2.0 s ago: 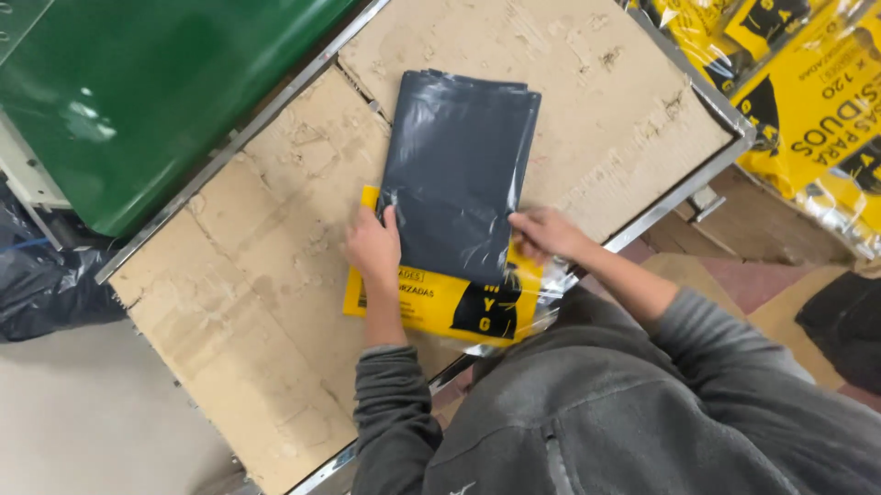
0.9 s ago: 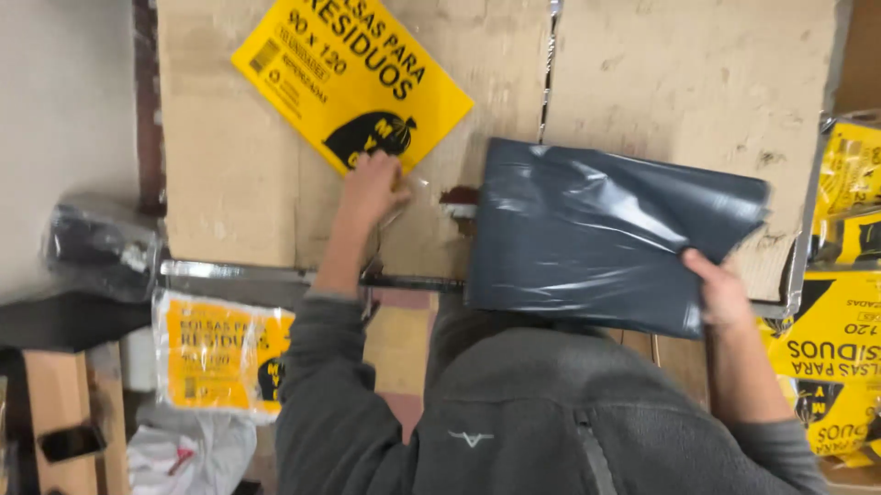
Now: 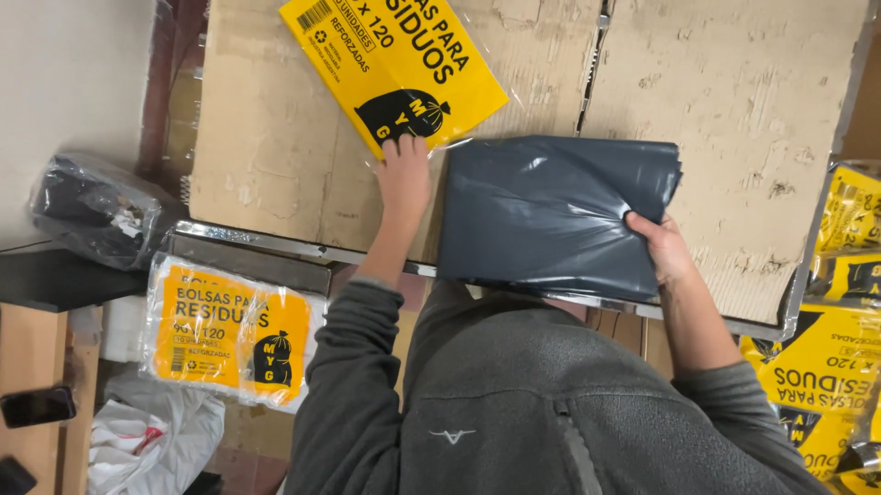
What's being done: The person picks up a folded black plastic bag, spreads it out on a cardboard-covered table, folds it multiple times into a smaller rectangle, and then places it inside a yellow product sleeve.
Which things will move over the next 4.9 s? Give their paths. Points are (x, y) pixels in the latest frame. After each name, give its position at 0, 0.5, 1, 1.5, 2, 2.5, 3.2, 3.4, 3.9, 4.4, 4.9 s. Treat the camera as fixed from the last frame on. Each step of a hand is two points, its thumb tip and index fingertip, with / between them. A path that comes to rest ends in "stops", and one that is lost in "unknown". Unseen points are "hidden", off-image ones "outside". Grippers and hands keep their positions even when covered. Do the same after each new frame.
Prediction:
black plastic bag: (557, 217) (471, 226) (451, 207) (525, 234) outside outside hidden hidden hidden hidden hidden
yellow printed product sleeve: (395, 66) (403, 37) (419, 32) (489, 132) (675, 237) outside outside (864, 85) stops
black plastic bag: hidden hidden hidden hidden hidden hidden hidden hidden outside outside (529, 102)
left hand: (418, 161)/(415, 149) (358, 161)/(352, 150) (360, 179)/(360, 145) (442, 244)/(468, 229) outside (716, 13)/(713, 12) unknown
right hand: (628, 217)/(625, 208) (546, 263)/(546, 265) (514, 128)/(518, 134) (606, 233)/(615, 232) outside outside outside outside (827, 305)/(818, 304) (717, 245)/(736, 235) (693, 275)/(698, 266)

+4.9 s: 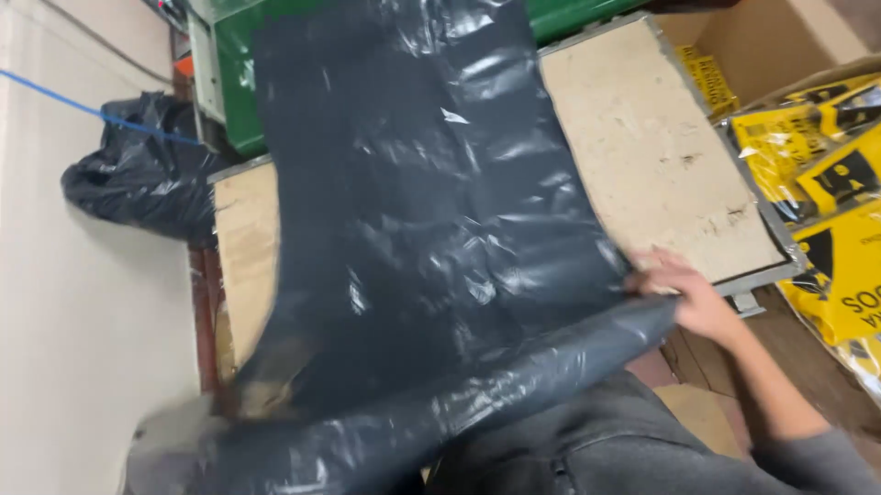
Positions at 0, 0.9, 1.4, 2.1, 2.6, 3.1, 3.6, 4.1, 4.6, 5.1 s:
black plastic bag: (427, 247) (454, 196) (453, 223) (464, 184) (474, 208) (480, 213) (441, 215) (446, 234) (468, 250) (512, 269)
left hand: (247, 308)/(253, 304) (332, 357)/(328, 363) (484, 247)/(457, 212) (398, 154)/(400, 152) (279, 215)/(335, 210) (326, 209)/(318, 190) (333, 299)/(331, 292) (458, 230)/(440, 207) (402, 346)/(362, 310) (484, 319)/(479, 319)
right hand: (643, 299)/(641, 290) (654, 234)/(663, 244) (527, 256)/(513, 229) unknown

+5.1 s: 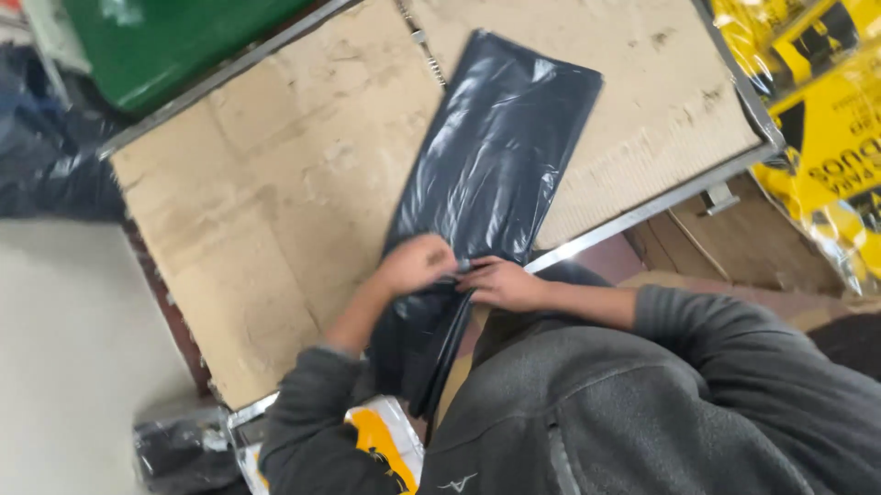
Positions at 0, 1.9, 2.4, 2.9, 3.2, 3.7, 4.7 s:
black plastic bag: (475, 213) hidden (530, 159) (542, 201) (507, 199) (434, 235) (353, 274)
yellow printed product sleeve: hidden (314, 430) (293, 452) (295, 216) (291, 221) (274, 202) (266, 159)
left hand: (449, 267)/(443, 266) (352, 456)/(354, 452) (234, 475)/(231, 463) (378, 198)/(374, 193) (376, 217)/(358, 201) (322, 294)/(315, 297) (260, 283)/(256, 289)

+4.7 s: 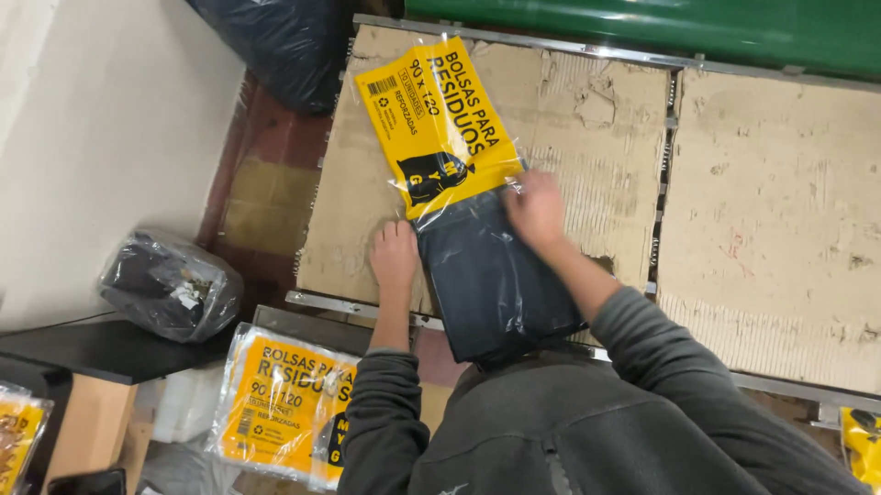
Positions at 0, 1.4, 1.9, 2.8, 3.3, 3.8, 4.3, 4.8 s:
black plastic bag: (496, 275) outside outside hidden hidden hidden hidden hidden
yellow printed product sleeve: (438, 131) (635, 257) outside (878, 179) stops
black plastic bag: hidden outside outside outside outside (835, 214) (783, 89) (773, 124)
left hand: (409, 231)/(404, 234) outside (666, 83)/(669, 98) (691, 31)/(682, 13) (634, 265)/(606, 236) unknown
right hand: (502, 200)/(510, 187) outside outside outside (832, 222)/outside (860, 407)/(845, 389) (840, 191)/(823, 198) (816, 280)/(813, 280)

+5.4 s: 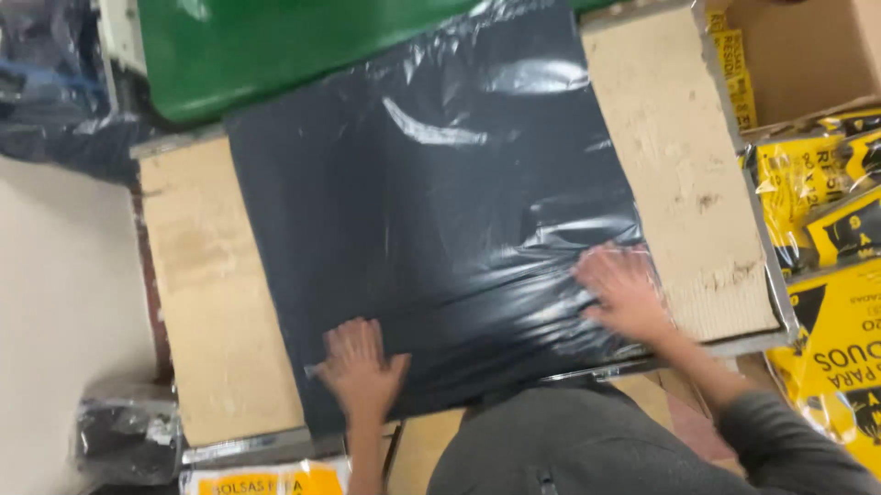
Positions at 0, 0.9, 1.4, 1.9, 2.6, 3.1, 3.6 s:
black plastic bag: (440, 220) (446, 124) (435, 153) (437, 195) (453, 199) (456, 207) (575, 367)
left hand: (412, 349)/(372, 310) (339, 119)/(364, 127) (225, 226)/(267, 224) (233, 212)/(224, 206) (399, 257)/(392, 235) (348, 356)/(299, 321) (473, 372)/(467, 359)
right hand: (580, 304)/(575, 256) (536, 35)/(548, 23) (591, 164)/(597, 155) unknown

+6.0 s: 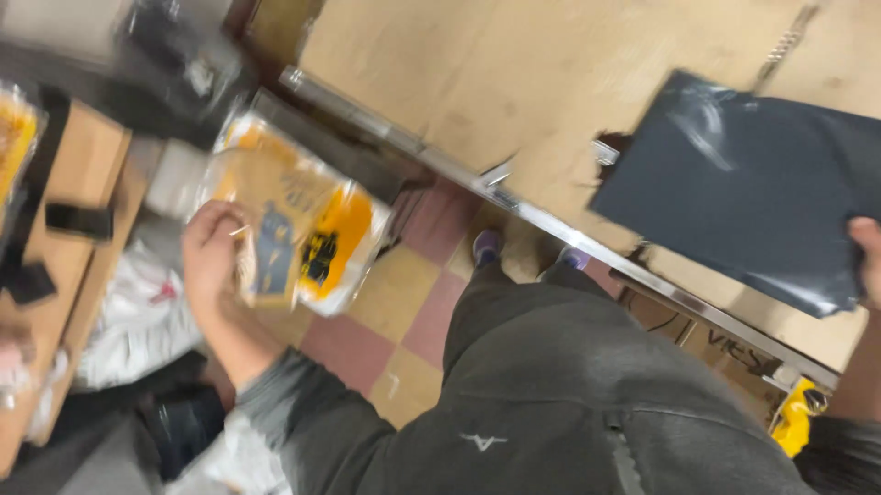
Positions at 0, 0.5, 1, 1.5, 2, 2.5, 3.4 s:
black plastic bag: (757, 186) (688, 263) (672, 194) (589, 174) (579, 185) outside hidden
yellow printed product sleeve: (275, 220) (539, 50) (577, 11) outside (607, 45) outside outside
left hand: (233, 220)/(240, 209) (585, 143)/(587, 133) (527, 140)/(520, 130) (498, 99)/(498, 71) (497, 168)/(520, 137) (792, 291)/(845, 300) (779, 45)/(772, 52)
right hand: (851, 220)/(837, 215) (776, 295)/(775, 276) (731, 226)/(721, 222) (673, 88)/(677, 77) (662, 170)/(667, 171) (772, 326)/outside outside

